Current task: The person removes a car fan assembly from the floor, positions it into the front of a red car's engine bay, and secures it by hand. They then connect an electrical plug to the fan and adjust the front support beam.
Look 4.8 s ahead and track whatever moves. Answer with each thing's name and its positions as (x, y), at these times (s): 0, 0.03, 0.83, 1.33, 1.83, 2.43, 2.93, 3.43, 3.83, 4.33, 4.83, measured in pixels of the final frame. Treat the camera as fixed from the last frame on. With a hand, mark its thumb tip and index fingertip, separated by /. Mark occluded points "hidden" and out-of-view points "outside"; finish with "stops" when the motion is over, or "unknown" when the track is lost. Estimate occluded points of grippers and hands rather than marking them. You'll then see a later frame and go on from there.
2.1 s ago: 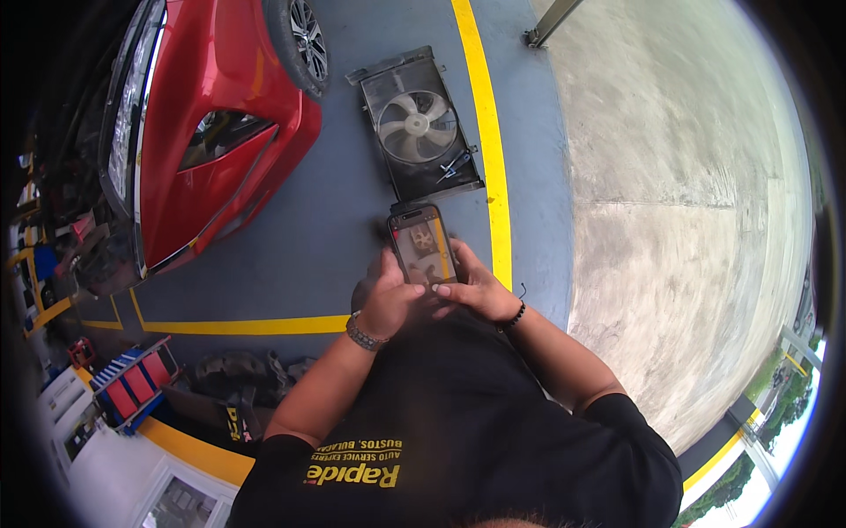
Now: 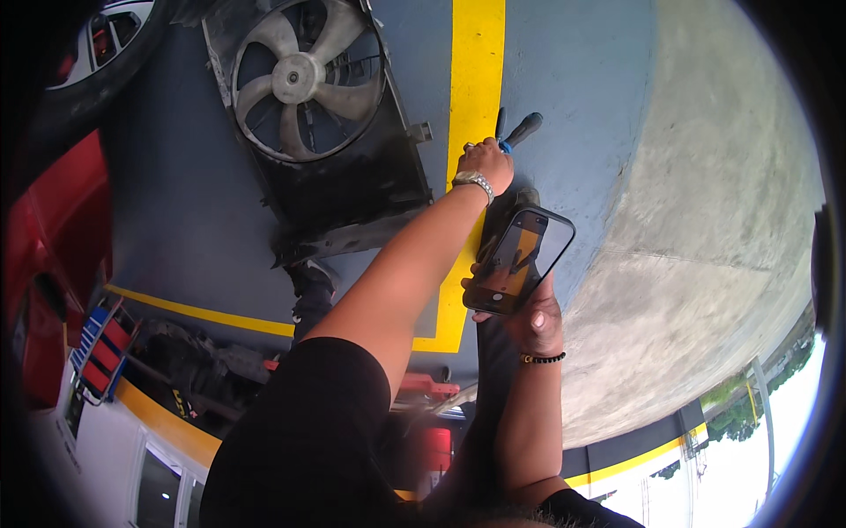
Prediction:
black smartphone: (520, 260) (524, 258) (290, 295) (298, 288) (299, 285) (356, 267) (483, 260) (486, 249) (432, 263) (414, 270) (331, 253)
radiator fan assembly with black shroud: (315, 112) (315, 112) (315, 112) (315, 112) (315, 112) (315, 112) (304, 94) (293, 85) (334, 102) (369, 96) (350, 94)
screwdriver with blue and black handle: (517, 136) (513, 133) (509, 120) stops
ratchet wrench with black handle: (500, 127) (499, 122) (485, 111) stops
left hand: (497, 160)/(485, 153) (498, 153)/(486, 147) (309, 384)/(270, 269) (346, 357)/(267, 275) (344, 361)/(272, 273) (340, 218)/(333, 183) (396, 61)/(371, 53) (261, 149)/(261, 127) (236, 156)/(248, 134) (295, 123)/(282, 127) (242, 335)/(269, 232)
right hand: (534, 318)/(516, 239) (537, 318)/(520, 241) (338, 352)/(300, 268) (340, 343)/(298, 267) (342, 337)/(303, 261) (375, 333)/(356, 243) (480, 313)/(485, 235) (485, 312)/(485, 218) (438, 323)/(428, 233) (418, 328)/(406, 251) (343, 321)/(337, 230)

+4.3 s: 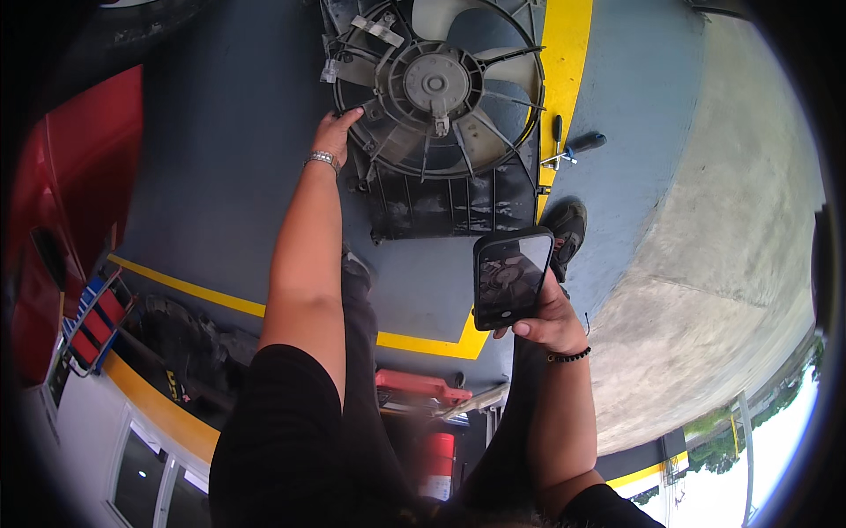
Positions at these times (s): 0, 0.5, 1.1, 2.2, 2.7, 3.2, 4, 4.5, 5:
black smartphone: (512, 279) (446, 252) (416, 274) (422, 265) (425, 263) (415, 249) (422, 414) (285, 423) (285, 407)
left hand: (364, 111)/(339, 113) (352, 336)/(374, 219) (454, 373)/(392, 252) (462, 347)/(403, 243) (463, 345)/(405, 239) (398, 317)/(404, 208) (213, 503)/(266, 522) (280, 432)/(281, 414) (291, 402)/(289, 410)
right hand: (512, 336)/(503, 260) (453, 325)/(451, 230) (442, 338)/(427, 251) (445, 319)/(432, 239) (448, 315)/(436, 234) (418, 304)/(442, 209) (420, 330)/(423, 308) (442, 353)/(451, 343) (469, 396)/(481, 390)

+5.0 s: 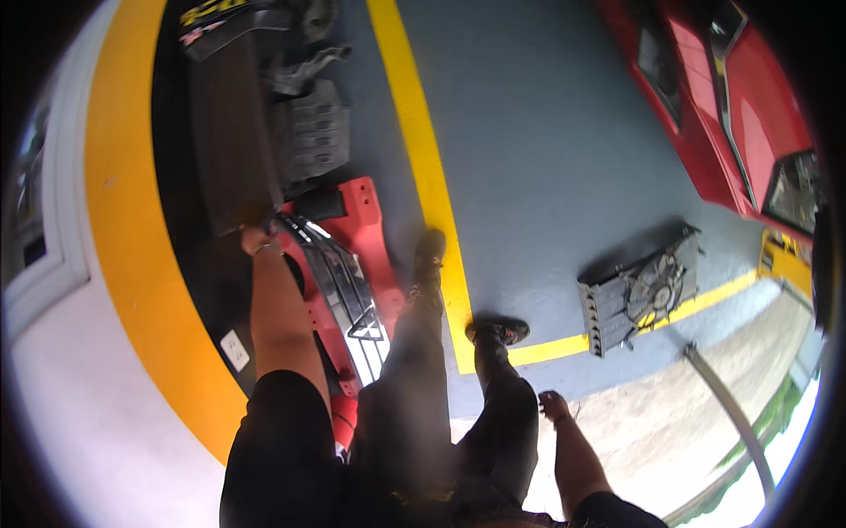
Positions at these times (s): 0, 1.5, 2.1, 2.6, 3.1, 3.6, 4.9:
radiator fan assembly with black shroud: (644, 290) (644, 290) (644, 290) (642, 288) (695, 336) (666, 296) (640, 275)
ratchet wrench with black handle: (632, 333) (632, 333) (632, 333) (632, 333) (632, 333) (630, 334) (658, 284)
left hand: (271, 225)/(248, 226) (580, 407)/(579, 395) (629, 255)/(623, 240) (637, 246)/(622, 236) (688, 305)/(689, 294) (632, 305)/(638, 301) (631, 274)/(642, 260)
right hand: (537, 395)/(538, 397) (601, 413)/(597, 413) (608, 340)/(604, 339) (616, 338)/(615, 336) (612, 349)/(612, 348) (602, 331)/(602, 328) (646, 285)/(647, 276)

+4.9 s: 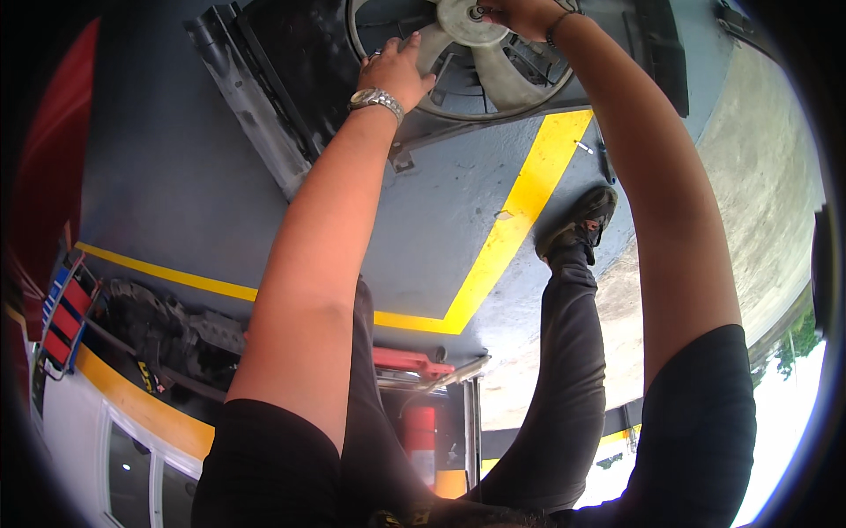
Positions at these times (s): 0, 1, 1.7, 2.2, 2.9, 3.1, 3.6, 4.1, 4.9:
radiator fan assembly with black shroud: (443, 53) (449, 53) (452, 52) (453, 52) (455, 50) (458, 51) (456, 47) (455, 50) (461, 44)
ratchet wrench with black handle: (486, 13) (490, 32) (512, 38) (495, 21) (487, 16) (490, 17) (492, 13) (485, 19) (534, 15)
right hand: (495, 30)/(479, 16) (486, 26)/(482, 27) (499, 18)/(496, 23) (487, 8)/(482, 14) (487, 15)/(494, 3) (498, 40)/(503, 0) (508, 42)/(527, 6) (507, 45)/(527, 10) (530, 15)/(528, 4)

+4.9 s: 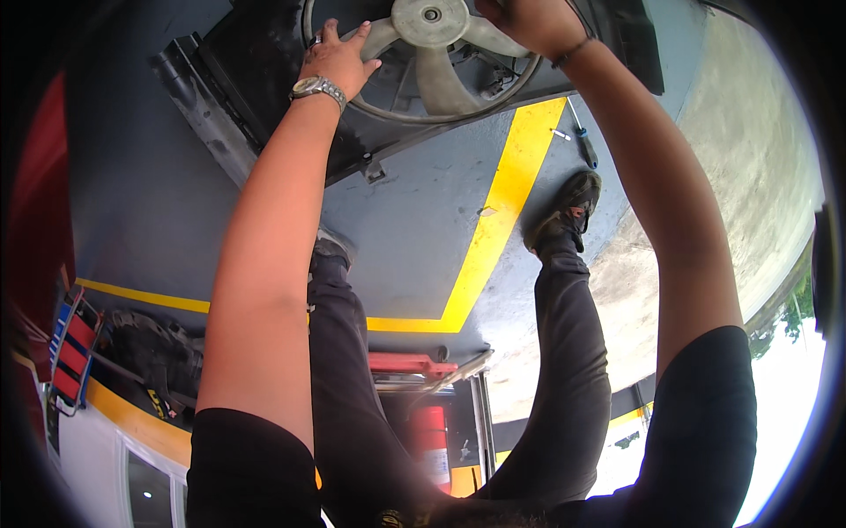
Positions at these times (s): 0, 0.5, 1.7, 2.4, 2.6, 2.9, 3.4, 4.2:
radiator fan assembly with black shroud: (420, 46) (411, 34) hidden hidden hidden hidden hidden outside
ratchet wrench with black handle: (486, 7) (554, 136) hidden hidden hidden hidden hidden hidden
left hand: (375, 60)/(370, 25) (421, 137)/(421, 127) outside outside unknown
right hand: (486, 7)/outside (543, 143)/(558, 131) (691, 438)/(667, 391) unknown

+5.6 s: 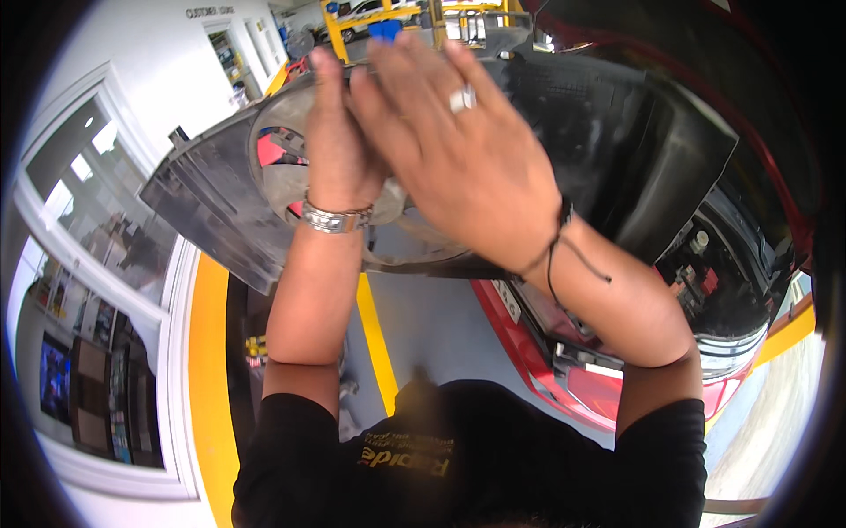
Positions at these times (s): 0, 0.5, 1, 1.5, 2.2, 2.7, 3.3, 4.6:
radiator fan assembly with black shroud: (529, 152) (452, 64) (530, 59) (589, 63) (573, 71) (575, 60) (573, 56) hidden
left hand: (306, 60)/(375, 48) outside unknown
right hand: (391, 142)/(387, 95) outside unknown

